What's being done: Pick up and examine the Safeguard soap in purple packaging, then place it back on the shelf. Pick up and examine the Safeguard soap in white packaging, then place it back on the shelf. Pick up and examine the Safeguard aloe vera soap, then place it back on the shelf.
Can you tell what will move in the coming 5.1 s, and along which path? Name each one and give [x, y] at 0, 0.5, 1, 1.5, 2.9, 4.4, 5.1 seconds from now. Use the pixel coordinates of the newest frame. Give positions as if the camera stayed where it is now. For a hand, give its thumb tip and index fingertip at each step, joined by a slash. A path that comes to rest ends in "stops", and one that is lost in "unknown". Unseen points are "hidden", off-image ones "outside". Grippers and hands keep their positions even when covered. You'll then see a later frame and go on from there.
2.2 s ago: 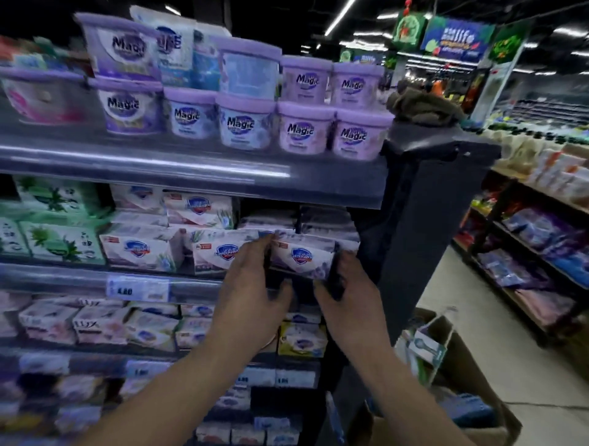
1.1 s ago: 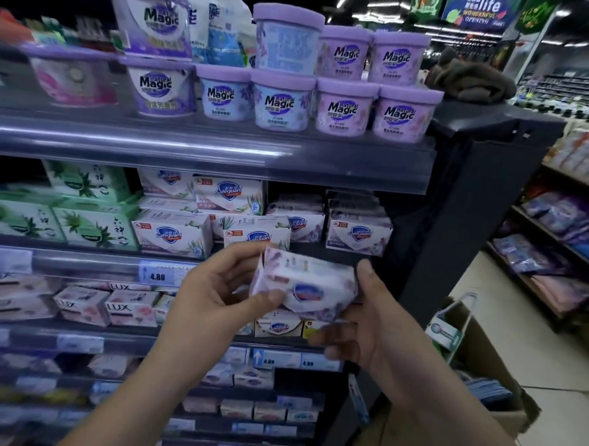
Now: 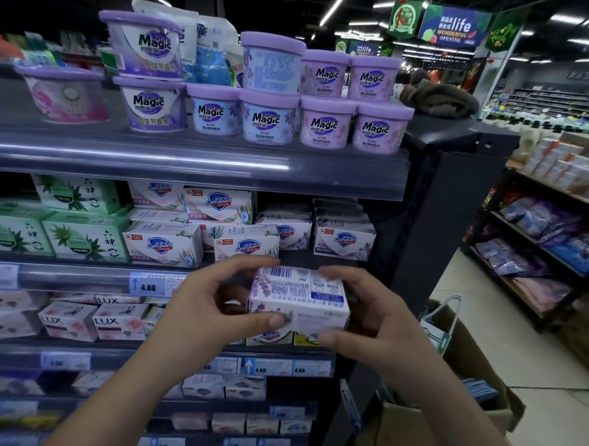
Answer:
purple Safeguard soap box: [298, 300] [315, 271] [336, 252] stops
white Safeguard soap box: [246, 245] [246, 245] [246, 245] [246, 245] [170, 277] [233, 240] [188, 239]
left hand: [288, 323]/[278, 264] [285, 283]/[293, 284] [314, 254]/[305, 244] [302, 262]/[303, 233] [172, 289]/[158, 233] [230, 268]/[222, 221] [136, 273]/[109, 236]
right hand: [314, 340]/[320, 274] [339, 287]/[329, 280] [343, 267]/[355, 241] [332, 288]/[365, 237] [241, 263]/[225, 268] [263, 274]/[275, 245] [164, 280]/[175, 230]

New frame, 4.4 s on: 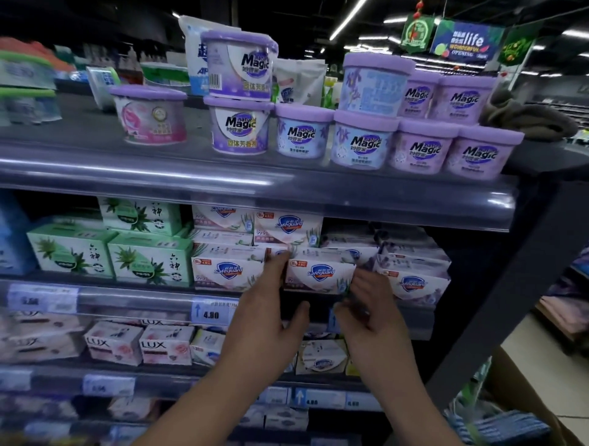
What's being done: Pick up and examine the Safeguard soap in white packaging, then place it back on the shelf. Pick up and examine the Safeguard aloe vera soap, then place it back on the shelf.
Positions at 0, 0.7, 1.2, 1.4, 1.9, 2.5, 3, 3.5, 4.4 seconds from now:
Safeguard aloe vera soap box: [227, 269] [227, 269] [227, 280] [229, 294] [223, 299] [216, 277] [221, 295] [242, 268] [240, 269]
left hand: [305, 298]/[296, 247] [205, 301]/[177, 261] [206, 295]/[183, 270] [194, 297]/[184, 252] [210, 339]/[159, 250] [176, 292]/[174, 259] [168, 276]/[179, 284] [197, 285]/[200, 251] [121, 296]/[107, 266]
right hand: [335, 304]/[346, 272] [238, 311]/[250, 257] [250, 300]/[258, 268] [263, 298]/[272, 280] [261, 309]/[250, 287] [237, 301]/[245, 270] [249, 294]/[253, 297] [264, 285]/[264, 262] [212, 321]/[207, 314]

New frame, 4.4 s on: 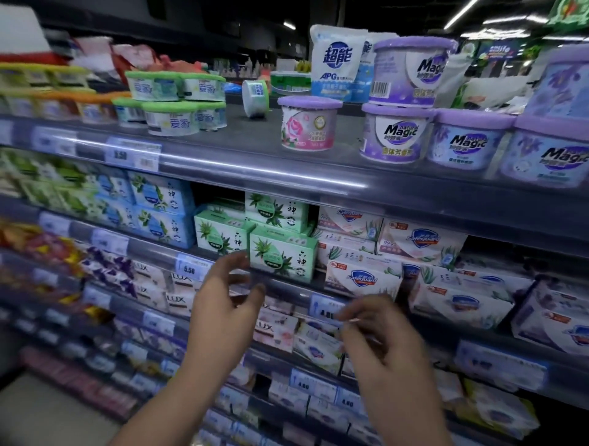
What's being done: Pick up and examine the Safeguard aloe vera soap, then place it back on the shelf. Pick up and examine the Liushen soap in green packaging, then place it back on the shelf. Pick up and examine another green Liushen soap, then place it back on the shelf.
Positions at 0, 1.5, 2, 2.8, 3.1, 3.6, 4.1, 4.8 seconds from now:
green Liushen soap box: [283, 254] [233, 272] [240, 286] [241, 278] [243, 269] [274, 247] [266, 249] [266, 249]
green Liushen soap box: [222, 235] [222, 235] [222, 235] [222, 235] [222, 235] [222, 235] [222, 235] [219, 251]
left hand: [259, 281]/[250, 253] [205, 273]/[222, 234] [233, 291]/[243, 264] [232, 292]/[228, 264] [237, 271]/[229, 240] [248, 264]/[254, 235] [222, 263]/[221, 237] [176, 242]/[178, 214]
right hand: [340, 324]/[340, 316] [281, 264]/[263, 266] [260, 282]/[266, 280] [283, 302]/[276, 283] [278, 286]/[292, 275] [289, 284]/[310, 251] [273, 281]/[276, 260] [220, 257]/[228, 234]

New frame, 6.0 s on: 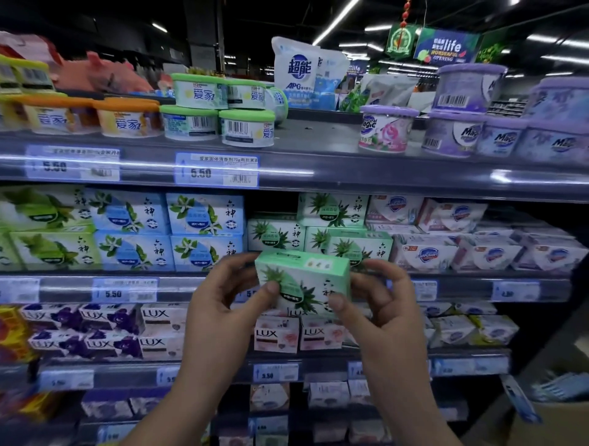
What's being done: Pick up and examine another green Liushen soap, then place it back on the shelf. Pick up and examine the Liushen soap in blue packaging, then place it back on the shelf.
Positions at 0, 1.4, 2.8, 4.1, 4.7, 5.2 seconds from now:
green Liushen soap box: [303, 283] [291, 245] [283, 249] stops
blue Liushen soap box: [205, 214] [205, 214] [254, 261] [278, 272] [267, 275] [230, 218]
left hand: [273, 278]/[261, 254] [272, 267]/[257, 239] [226, 265]/[214, 237] [261, 301]/[245, 249] [240, 288]/[235, 260] [195, 241]/[185, 210]
right hand: [337, 297]/[361, 264] [308, 280]/[313, 252] [287, 266]/[294, 248] [294, 313]/[302, 257] [263, 300]/[295, 251] [262, 244]/[264, 213]

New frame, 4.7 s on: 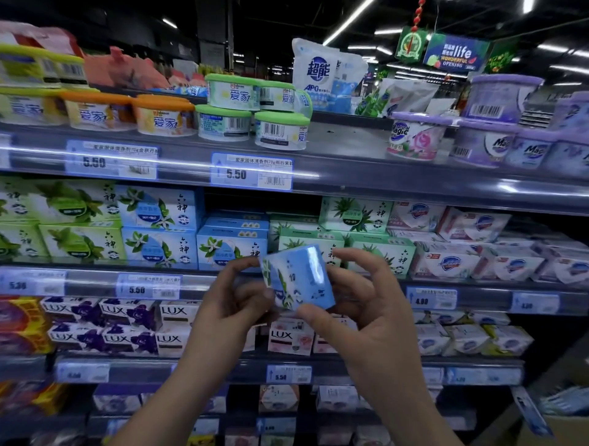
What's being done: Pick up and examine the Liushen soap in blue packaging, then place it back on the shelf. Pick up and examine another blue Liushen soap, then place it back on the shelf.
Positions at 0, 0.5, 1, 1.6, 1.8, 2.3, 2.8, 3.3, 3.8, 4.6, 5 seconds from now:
blue Liushen soap box: [297, 279] [258, 219] [240, 216] stops
blue Liushen soap box: [156, 208] [156, 208] [156, 208] [156, 208] [156, 208] [156, 212] [118, 241] [108, 243] [77, 249] [59, 243] [104, 259]
left hand: [267, 290]/[262, 262] [223, 241]/[214, 209] [217, 253]/[197, 211] [135, 247]/[105, 205] [130, 245]/[118, 208] [137, 219]/[120, 199] [65, 248]/[71, 222] [52, 263]/[34, 223] [49, 262]/[48, 235] outside/[17, 232] [57, 259]/[60, 216]
right hand: [303, 304]/[332, 256] [291, 246]/[292, 216] [263, 247]/[273, 212] [206, 258]/[197, 240] [171, 263]/[156, 245] [183, 262]/[166, 250] [153, 241]/[170, 249] [164, 263]/[162, 244] [73, 277]/[110, 241] [114, 246]/[124, 254] [157, 265]/[156, 258]

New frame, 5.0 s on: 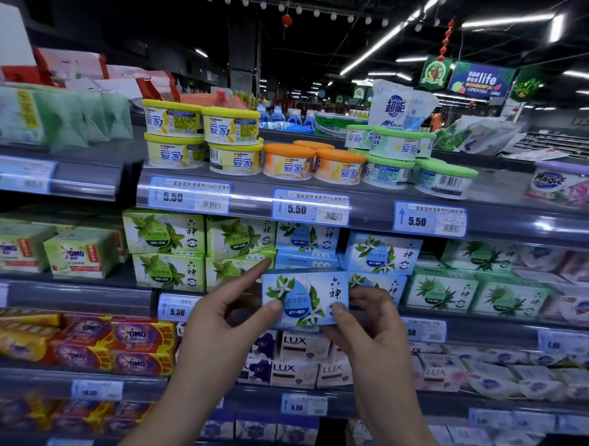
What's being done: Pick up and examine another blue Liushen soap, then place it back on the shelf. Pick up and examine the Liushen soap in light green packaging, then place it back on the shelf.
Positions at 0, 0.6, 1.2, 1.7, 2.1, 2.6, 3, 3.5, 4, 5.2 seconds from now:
blue Liushen soap box: [305, 298] [311, 247] stops
light green Liushen soap box: [240, 238] [240, 238] [240, 238] [237, 239] [228, 272] [234, 289] [238, 297] [247, 304] [235, 285] [239, 238]
left hand: [273, 298]/[267, 257] [288, 273]/[275, 234] [224, 264]/[206, 231] [219, 250]/[204, 242] [188, 276]/[179, 267] [192, 314]/[187, 275] [184, 285]/[200, 262] [200, 323]/[201, 265] [188, 303]/[190, 268] [231, 285]/[224, 246]
right hand: [333, 303]/[345, 297] [325, 285]/[338, 251] [325, 291]/[334, 257] [321, 294]/[325, 270] [264, 283]/[267, 279] [269, 298]/[274, 278] [278, 303]/[282, 300] [287, 286]/[261, 299] [262, 310]/[278, 288] [242, 283]/[240, 254]

